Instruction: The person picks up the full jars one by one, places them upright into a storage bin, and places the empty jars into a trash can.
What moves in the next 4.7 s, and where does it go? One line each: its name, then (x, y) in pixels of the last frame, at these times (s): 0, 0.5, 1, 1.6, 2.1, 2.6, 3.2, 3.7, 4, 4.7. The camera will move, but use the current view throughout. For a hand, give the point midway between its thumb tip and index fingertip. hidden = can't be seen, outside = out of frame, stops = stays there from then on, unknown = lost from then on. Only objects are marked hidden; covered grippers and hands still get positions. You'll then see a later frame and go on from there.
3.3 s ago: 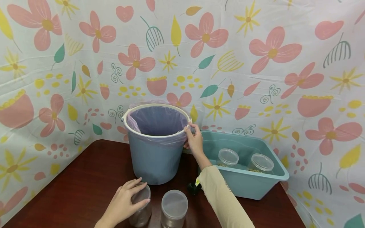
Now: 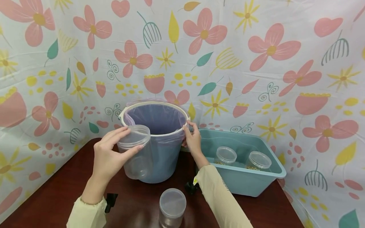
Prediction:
empty clear plastic jar with lid: (137, 152) (138, 140) (142, 126) (146, 113) (151, 117) (152, 124) (151, 134) stops
left hand: (142, 140) (145, 128) (148, 115) (151, 106) (159, 115) (158, 125) (157, 127) (156, 132) (156, 138) (169, 166)

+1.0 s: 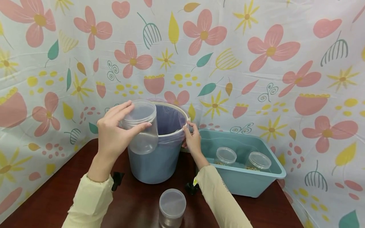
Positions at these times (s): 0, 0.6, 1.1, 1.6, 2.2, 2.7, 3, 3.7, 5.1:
empty clear plastic jar with lid: (141, 127) (146, 113) (151, 118) (152, 125) (151, 134) stops
left hand: (148, 115) (151, 106) (158, 115) (158, 125) (157, 127) (156, 132) (156, 139) (169, 166) (185, 194)

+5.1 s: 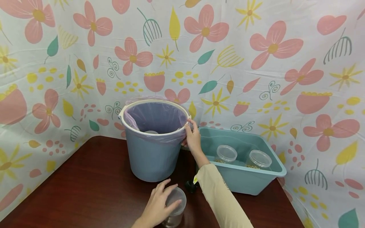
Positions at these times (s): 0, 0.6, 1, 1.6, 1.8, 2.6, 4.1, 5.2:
empty clear plastic jar with lid: (174, 208) (174, 208) (173, 206) (169, 201) (167, 200) (161, 189) (158, 146) (149, 110)
left hand: (186, 192) (186, 203) (185, 201) (182, 196) (180, 194) (175, 185) (170, 143) (160, 106)

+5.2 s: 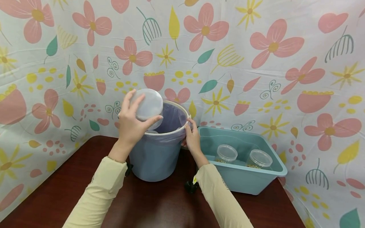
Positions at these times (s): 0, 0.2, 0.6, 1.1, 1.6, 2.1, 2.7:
empty clear plastic jar with lid: (148, 110) (148, 113) (148, 120) (143, 120) (142, 119) (143, 116) (153, 119)
left hand: (159, 106) (159, 111) (158, 119) (153, 116) (147, 113) (148, 110) (157, 108)

